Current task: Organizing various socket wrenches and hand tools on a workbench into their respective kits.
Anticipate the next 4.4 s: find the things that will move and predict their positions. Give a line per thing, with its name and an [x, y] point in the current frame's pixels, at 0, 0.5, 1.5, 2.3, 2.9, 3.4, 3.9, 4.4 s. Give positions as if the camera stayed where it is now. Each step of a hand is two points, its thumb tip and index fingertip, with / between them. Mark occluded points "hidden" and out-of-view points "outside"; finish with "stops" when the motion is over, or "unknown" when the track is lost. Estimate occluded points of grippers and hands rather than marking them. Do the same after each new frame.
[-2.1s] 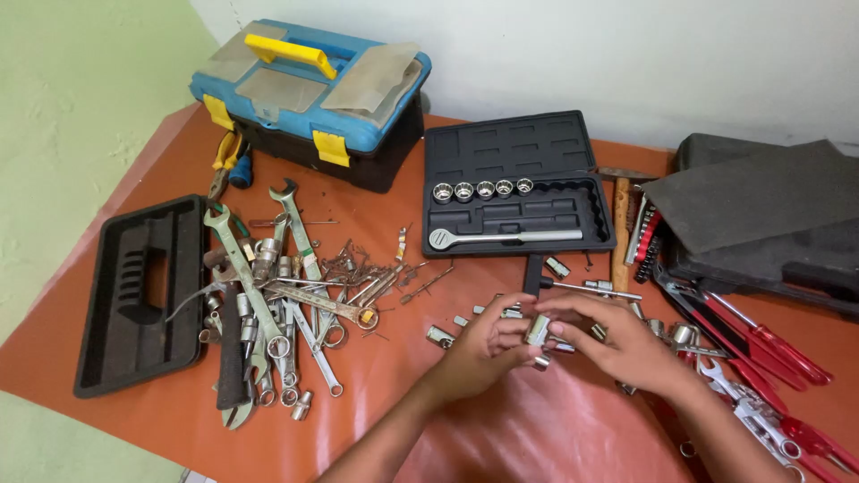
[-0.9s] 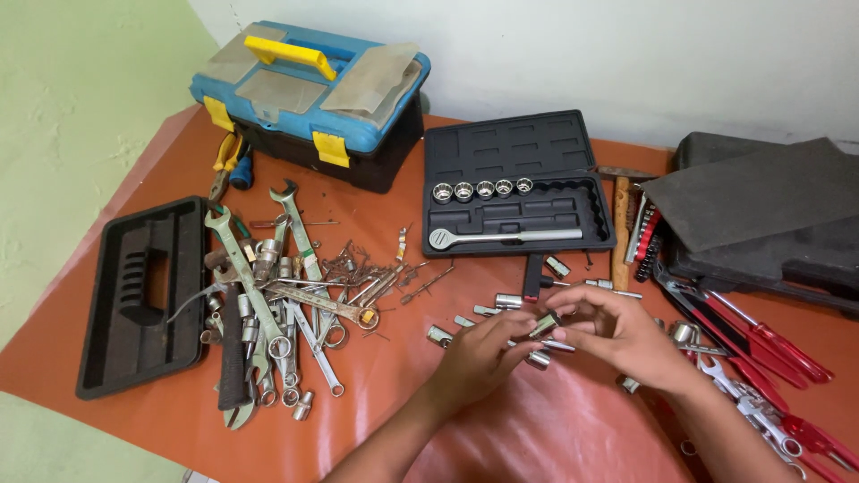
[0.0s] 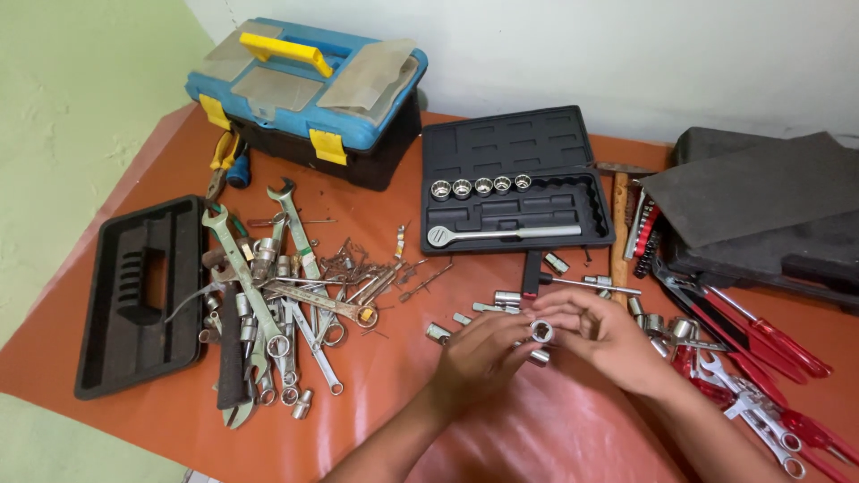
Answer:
left hand: [537, 343]/[529, 329] [528, 340]/[532, 323] [527, 336]/[516, 318] [530, 338]/[525, 315] [523, 329]/[522, 308] [521, 332]/[519, 318] [516, 329]/[515, 325] [528, 342]/[522, 342]
right hand: [555, 335]/[538, 303] [561, 330]/[548, 301] [544, 322]/[526, 307] [547, 330]/[535, 300] [559, 321]/[549, 297] [553, 330]/[541, 304] [554, 315]/[534, 300] [553, 311]/[538, 308]

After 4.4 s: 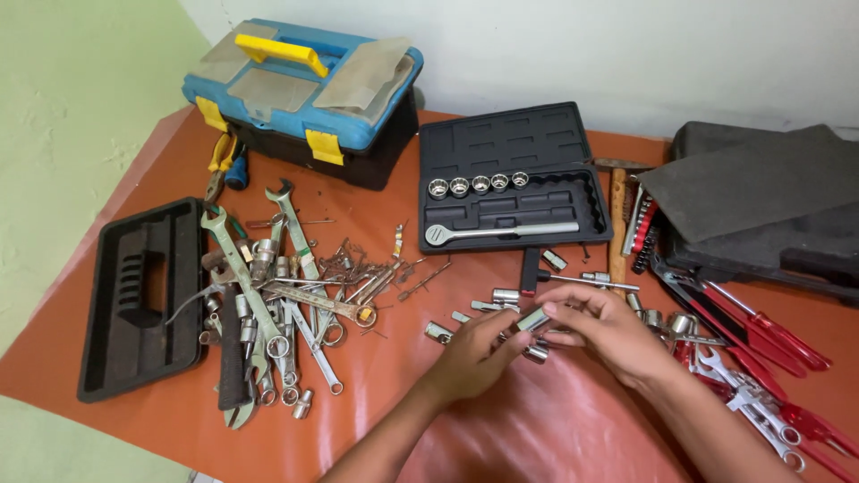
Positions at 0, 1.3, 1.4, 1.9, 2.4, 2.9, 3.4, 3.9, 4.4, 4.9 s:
chrome socket: [533, 321] [644, 247] [643, 238] [556, 178] [544, 178] stops
left hand: [527, 336]/[521, 336] [540, 221]/[525, 183] [538, 221]/[523, 184] [534, 220]/[519, 183] [535, 221]/[520, 184] [537, 220]/[521, 183] [545, 219]/[527, 191] [517, 299]/[511, 283] [535, 347]/[533, 328] [551, 348]/[538, 315]
right hand: [552, 305]/[537, 302] [658, 254]/[656, 233] [659, 246]/[656, 226] [555, 187]/[558, 166] [544, 184]/[546, 165] [553, 175]/[553, 167] [587, 288]/[584, 259] [570, 328]/[563, 306] [569, 359]/[560, 315] [572, 333]/[566, 297]

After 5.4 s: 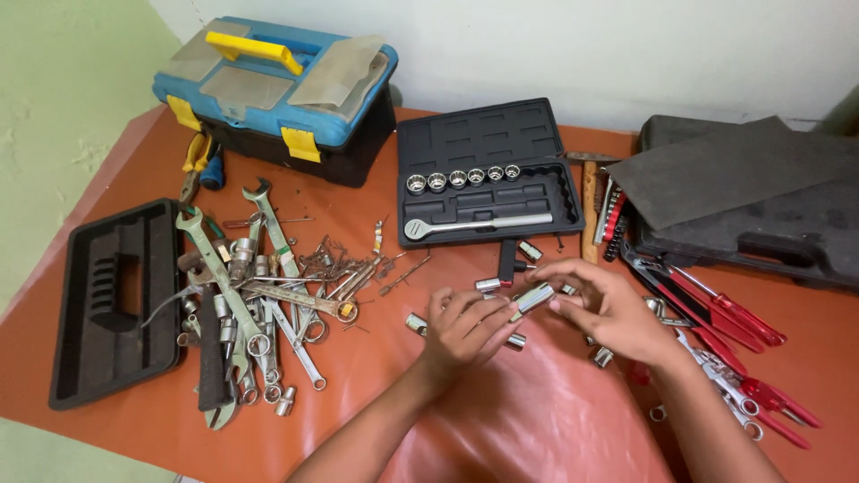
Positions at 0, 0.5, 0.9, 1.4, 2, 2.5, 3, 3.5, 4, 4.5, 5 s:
long chrome spark plug socket: [533, 298] [539, 300] [569, 314] [559, 312] stops
short chrome extension bar: hidden hidden hidden hidden hidden [491, 294] [498, 297] [501, 294] [500, 293] [464, 285] [471, 299]
left hand: [514, 322]/[511, 306] [518, 317]/[516, 288] [492, 307]/[491, 293] [490, 313]/[490, 293] [486, 308]/[495, 294] [477, 276]/[480, 264] [480, 284]/[489, 271] [491, 294]/[489, 267] [496, 298]/[492, 267] [474, 277]/[460, 262] [479, 284]/[471, 275]
right hand: [552, 304]/[534, 277] [560, 314]/[542, 285] [567, 331]/[544, 315] [577, 322]/[555, 292] [622, 318]/[616, 312] [569, 309]/[559, 290] [520, 328]/[516, 305] [513, 329]/[511, 302] [518, 318]/[513, 295] [559, 292]/[555, 272] [578, 297]/[576, 281]

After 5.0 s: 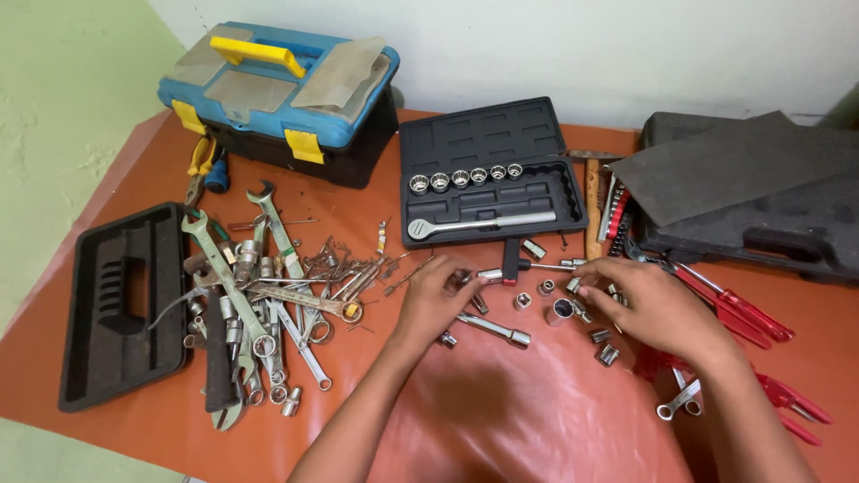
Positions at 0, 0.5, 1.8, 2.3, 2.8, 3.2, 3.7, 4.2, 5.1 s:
short chrome extension bar: [474, 295] [477, 304] hidden [455, 283] stops
chrome socket: [490, 276] [490, 276] [497, 284] [514, 306] [526, 296] [524, 291] [526, 304] [521, 294] [521, 294]
left hand: [482, 280]/[473, 272] [481, 287]/[477, 268] [487, 288]/[493, 279] [504, 308]/[503, 277] [509, 312]/[512, 296] [502, 303]/[512, 287] [518, 318]/[516, 296] [521, 322]/[513, 286] [515, 311]/[509, 291]
right hand: [580, 291]/[579, 276] [591, 284]/[585, 270] [518, 324]/[515, 280] [523, 328]/[517, 287] [524, 325]/[526, 297] [542, 296]/[529, 291] [540, 295]/[515, 285] [535, 295]/[519, 278] [540, 294]/[527, 274]

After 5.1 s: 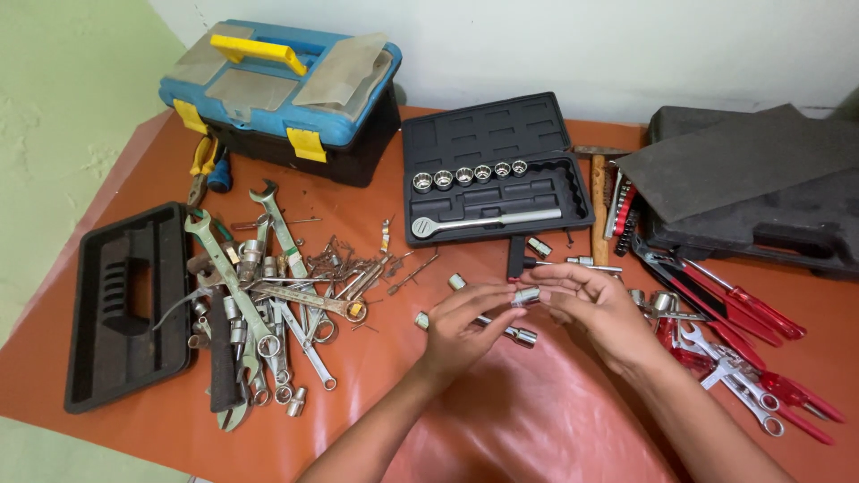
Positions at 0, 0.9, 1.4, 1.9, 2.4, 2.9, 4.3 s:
chrome socket: [526, 295] [526, 299] [520, 294] [522, 296] [534, 295] [538, 288] [546, 159]
left hand: [520, 312]/[513, 292] [509, 306]/[510, 296] [515, 312]/[510, 289] [502, 300]/[516, 307] [507, 297]/[526, 310] [526, 308]/[527, 290] [547, 216]/[517, 174]
right hand: [545, 294]/[532, 274] [546, 302]/[536, 269] [544, 296]/[532, 272] [542, 292]/[529, 276] [540, 299]/[531, 281] [549, 291]/[539, 267] [542, 169]/[536, 145]

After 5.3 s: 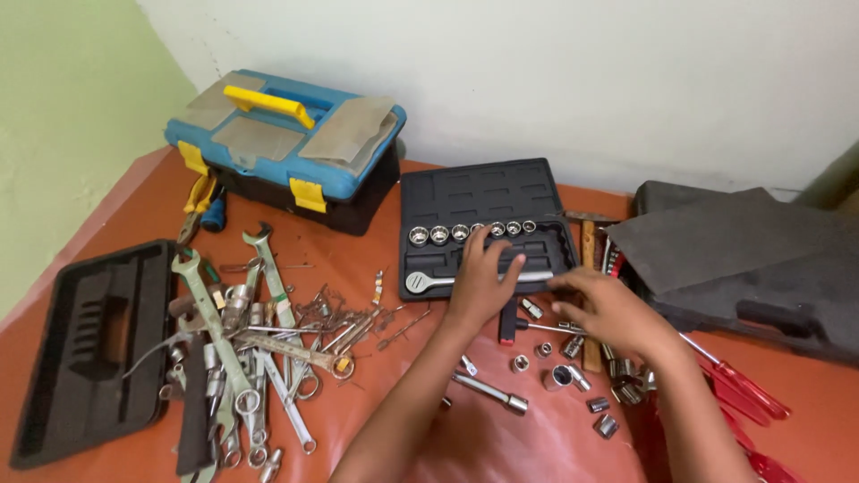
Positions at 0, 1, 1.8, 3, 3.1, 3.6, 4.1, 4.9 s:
chrome socket: [529, 225] [529, 225] [529, 225] [529, 225] [529, 225] [529, 225] [528, 226] [565, 287]
chrome socket: [532, 309] hidden [541, 301] [563, 267] [561, 267] [487, 228] [469, 252] [503, 262]
left hand: [522, 259]/[508, 245] [535, 314]/[524, 296] [539, 299]/[535, 296] [549, 272]/[554, 263] [548, 271]/[552, 266] [485, 234]/[472, 213] [461, 237]/[478, 249] [543, 268]/[520, 261]
right hand: [557, 308]/[552, 285] [571, 319]/[560, 299] [577, 312]/[565, 288] [578, 288]/[578, 264] [578, 287]/[577, 262] [574, 270]/[576, 250] [530, 234]/[530, 220] [562, 298]/[576, 268]

